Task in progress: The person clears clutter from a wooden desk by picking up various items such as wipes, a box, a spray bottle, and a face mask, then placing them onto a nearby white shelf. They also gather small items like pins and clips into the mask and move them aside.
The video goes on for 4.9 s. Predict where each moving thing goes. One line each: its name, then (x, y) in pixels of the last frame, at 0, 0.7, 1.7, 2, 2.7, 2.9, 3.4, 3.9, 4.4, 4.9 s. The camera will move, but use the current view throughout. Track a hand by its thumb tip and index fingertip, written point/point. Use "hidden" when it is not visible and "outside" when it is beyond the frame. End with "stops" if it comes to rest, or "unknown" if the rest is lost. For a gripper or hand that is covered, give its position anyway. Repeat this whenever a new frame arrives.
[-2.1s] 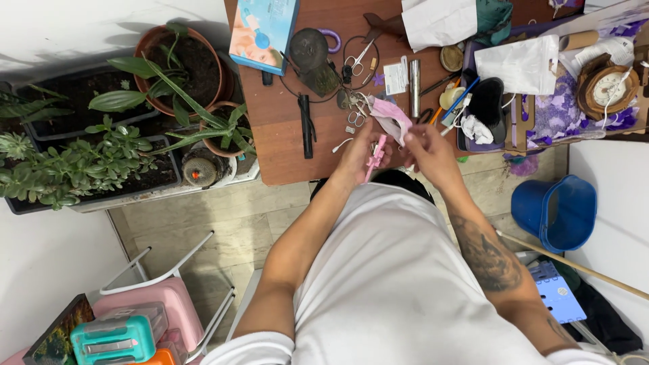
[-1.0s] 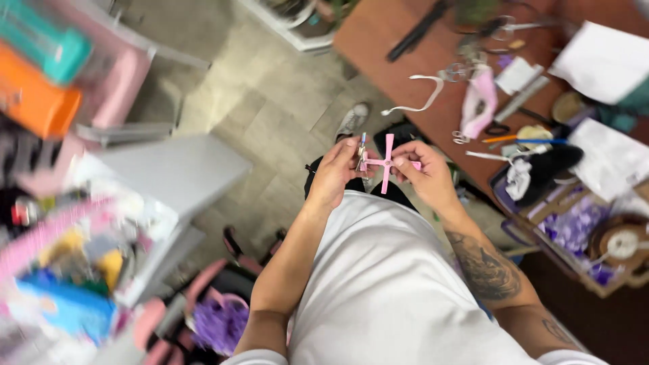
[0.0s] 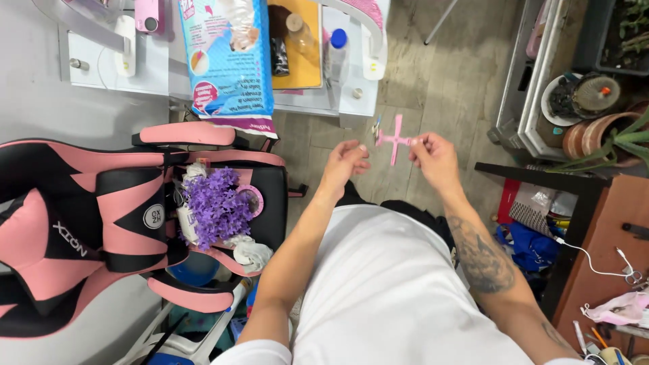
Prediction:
pink cross-shaped keychain: (396, 140) outside outside outside (394, 2) (394, 2) (394, 2) hidden hidden hidden
pink face mask: (621, 309) (621, 309) (621, 309) (621, 309) (621, 309) (621, 309) (621, 309) (621, 309) (587, 281) (637, 341)
bunch of metal keys: (648, 273) (648, 273) (648, 273) (648, 273) (648, 273) (648, 273) (648, 273) (648, 273) (648, 273) (634, 262)
left hand: (365, 147)/(359, 145) (386, 103)/(381, 104) (394, 87)/(381, 94) (390, 83)/(379, 90) (468, 109)/(451, 104) (508, 169)/(494, 154) (591, 303)/(585, 284) (574, 280)/(566, 273) (601, 287)/(598, 292) (604, 269)/(615, 269)
right hand: (413, 142)/(411, 146) (457, 11)/(452, 13) (407, 17)/(405, 26) (414, 15)/(410, 27) (532, 91)/(511, 90) (566, 181)/(546, 172) (596, 360)/(586, 344) (598, 296)/(621, 315) (571, 280)/(573, 287) (640, 342)/(631, 340)

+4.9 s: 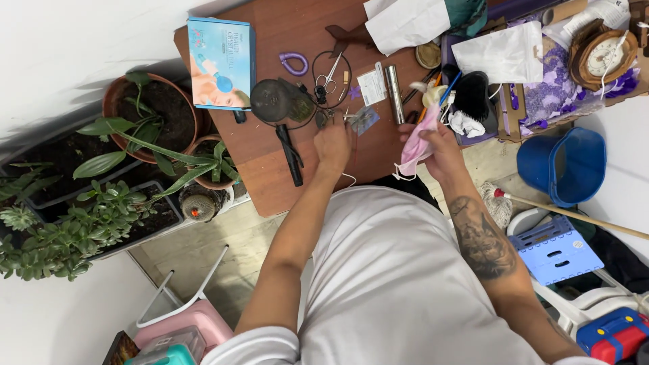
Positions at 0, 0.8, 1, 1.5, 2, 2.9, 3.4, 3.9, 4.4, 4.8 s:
pink face mask: (419, 142) (465, 149) (465, 151) (437, 163) (583, 132) (524, 74) (634, 68) outside (597, 60) (615, 38)
bunch of metal keys: (328, 119) (367, 102) (364, 118) (424, 148) (582, 115) (559, 79) stops
short white cable: (350, 178) (350, 178) (350, 178) (350, 178) (374, 162) (434, 119) (546, 98) (550, 55) (492, 58) (492, 58)
white plastic pouch: (498, 55) (498, 55) (498, 55) (498, 55) (498, 55) (495, 55) (584, 60) (617, 54) (538, 54) (544, 53)
round wooden clock: (604, 57) (604, 57) (604, 57) (604, 57) (604, 57) (604, 57) (604, 57) (604, 57) (570, 54) (581, 49)
left hand: (347, 126)/(342, 115) (361, 72)/(364, 72) (358, 69)/(361, 76) (413, 113)/(425, 116) (357, 175)/(357, 156) (448, 121)/(440, 118) (534, 111)/(535, 109) (591, 64)/(587, 52) (504, 71)/(508, 48) (508, 74)/(508, 69)
right hand: (417, 133)/(418, 124) (464, 140)/(460, 136) (464, 141)/(462, 137) (418, 161)/(428, 150) (568, 117)/(579, 119) (513, 72)/(522, 87) (608, 75)/(619, 69) (646, 77)/(646, 72) (581, 62)/(590, 53) (602, 47)/(605, 29)

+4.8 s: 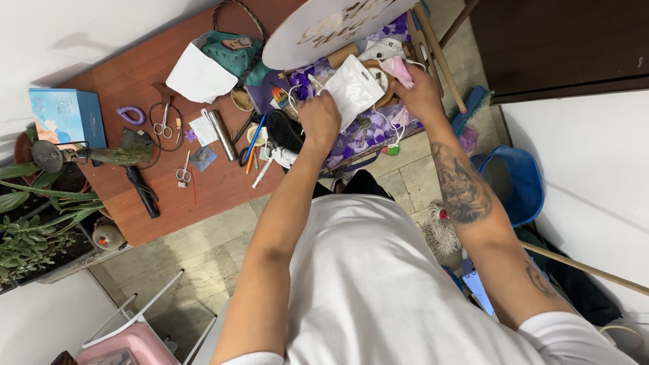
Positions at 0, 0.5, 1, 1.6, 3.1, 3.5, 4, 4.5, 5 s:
pink face mask: (399, 74) (397, 84) (432, 78) (486, 95) (476, 110) (457, 107) (418, 90) (403, 86) (394, 86)
white plastic pouch: (352, 89) (346, 88) (335, 81) (337, 82) (300, 98) (297, 102) (300, 102) (301, 109) (301, 109)
round wooden clock: (379, 84) (377, 87) (398, 65) (468, 47) (456, 68) (431, 77) (388, 98) (395, 111) (390, 112)
translucent bag with barcode label: (383, 51) (383, 51) (383, 51) (383, 51) (324, 94) (322, 85) (325, 100) (346, 111) (334, 99)
left hand: (324, 110)/(326, 105) (357, 131)/(356, 117) (324, 117)/(324, 115) (338, 123)/(344, 97) (327, 120)/(324, 108) (345, 107)/(351, 92) (352, 139)/(353, 116) (359, 154)/(362, 112) (284, 123)/(285, 118)
right hand: (392, 83)/(395, 65) (380, 98)/(396, 79) (415, 79)/(420, 64) (479, 74)/(480, 65) (467, 92)/(474, 91) (442, 95)/(454, 95) (408, 101)/(413, 90) (410, 102)/(401, 82) (399, 98)/(391, 71)

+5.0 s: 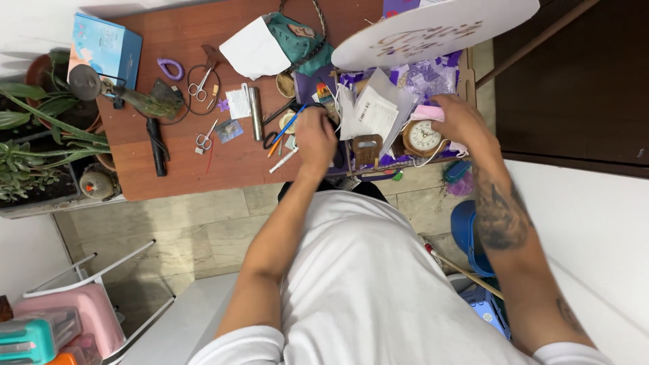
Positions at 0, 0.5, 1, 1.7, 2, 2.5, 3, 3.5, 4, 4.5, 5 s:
pink face mask: (430, 114) (358, 140) (414, 114) (463, 140) (471, 151) (475, 159) (477, 162) (454, 155) (453, 164) (468, 175) (456, 164)
white plastic pouch: (346, 109) (346, 109) (346, 109) (346, 109) (339, 107) (336, 93) (407, 72) (404, 91) stops
translucent bag with barcode label: (377, 109) (374, 103) (390, 96) (364, 66) stops
yellow oval surfboard-shaped ornament: (323, 93) hidden hidden (371, 92) (384, 102) stops
flat black comb: hidden hidden hidden hidden (311, 87) (311, 87) (311, 87) (312, 85) (313, 84) (312, 81) (418, 61)
black hairbrush: (317, 124) (317, 124) (317, 124) (317, 124) (317, 124) (317, 124) (317, 124) (317, 124) (317, 124) (317, 124) (320, 142)
brown wooden comb: (366, 150) (358, 157) (374, 129) (400, 85) (400, 85) (400, 85) hidden hidden hidden hidden hidden
left hand: (323, 118)/(325, 114) (332, 95)/(328, 94) (331, 105)/(327, 83) (347, 96)/(345, 81) (334, 114)/(354, 105) (353, 125)/(352, 122) (398, 123)/(406, 105) (318, 96)/(308, 68) (308, 82)/(315, 78) (282, 83)/(284, 78) (323, 127)/(313, 102)
right hand: (433, 126)/(430, 100) (355, 150)/(354, 123) (405, 110)/(407, 112) (467, 131)/(466, 121) (474, 142)/(473, 134) (478, 149)/(476, 140) (478, 150)/(477, 142) (457, 146)/(454, 137) (451, 154)/(448, 147) (470, 164)/(467, 156) (459, 155)/(456, 147)

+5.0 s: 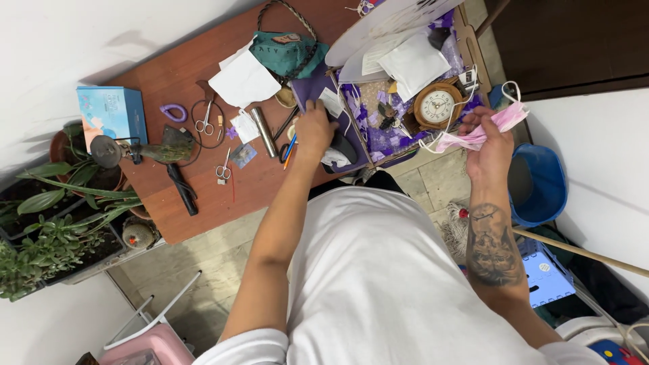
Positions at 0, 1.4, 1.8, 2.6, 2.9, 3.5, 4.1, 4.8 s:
pink face mask: (484, 128) (498, 139) (483, 126) hidden hidden hidden (319, 102) (319, 102)
translucent bag with barcode label: (365, 63) (365, 63) (363, 66) (296, 94) (279, 105) (327, 119) (377, 152) (440, 154)
black hairbrush: (337, 142) (326, 120) (419, 49) stops
left hand: (336, 127)/(320, 106) (307, 137)/(300, 116) (333, 85)/(340, 82) (257, 121)/(256, 117) (236, 135)/(235, 132) (305, 143)/(296, 135) (391, 180)/(394, 161) (441, 163)/(442, 150)
right hand: (485, 117)/(480, 110) (499, 129)/(493, 121) (480, 119)/(473, 113) (329, 136)/(327, 135) (321, 135)/(317, 126) (382, 127)/(383, 117) (392, 166)/(388, 160) (438, 151)/(435, 156)

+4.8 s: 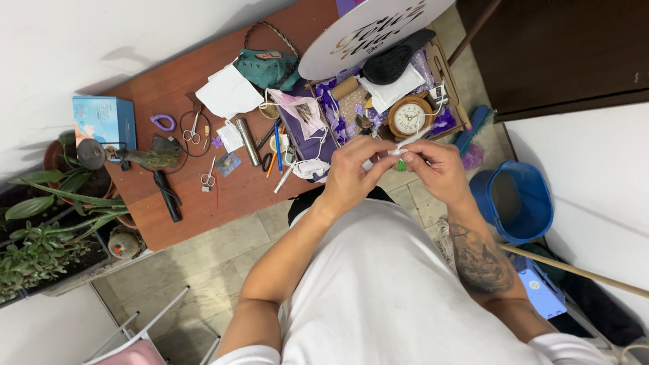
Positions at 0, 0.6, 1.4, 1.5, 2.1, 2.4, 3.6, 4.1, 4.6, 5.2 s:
translucent bag with barcode label: (399, 150) (407, 129) (322, 159) (329, 173) (341, 149) (353, 158) (322, 174) (386, 179) (343, 145) (345, 154)
left hand: (398, 159)/(399, 147) (413, 172)/(409, 162) (312, 187)/(314, 188) (310, 191)/(307, 187) (316, 172)/(299, 149) (335, 145)/(334, 139) (229, 198)/(236, 189) (376, 188)/(376, 177) (277, 188)/(277, 193) (326, 192)/(326, 190)
right hand: (401, 151)/(399, 155) (408, 153)/(415, 123) (345, 186)/(343, 184) (344, 184)/(342, 181) (356, 145)/(351, 147) (352, 140)/(342, 125) (388, 172)/(394, 165) (380, 181)/(383, 178) (486, 131)/(487, 121) (357, 138)/(355, 150)

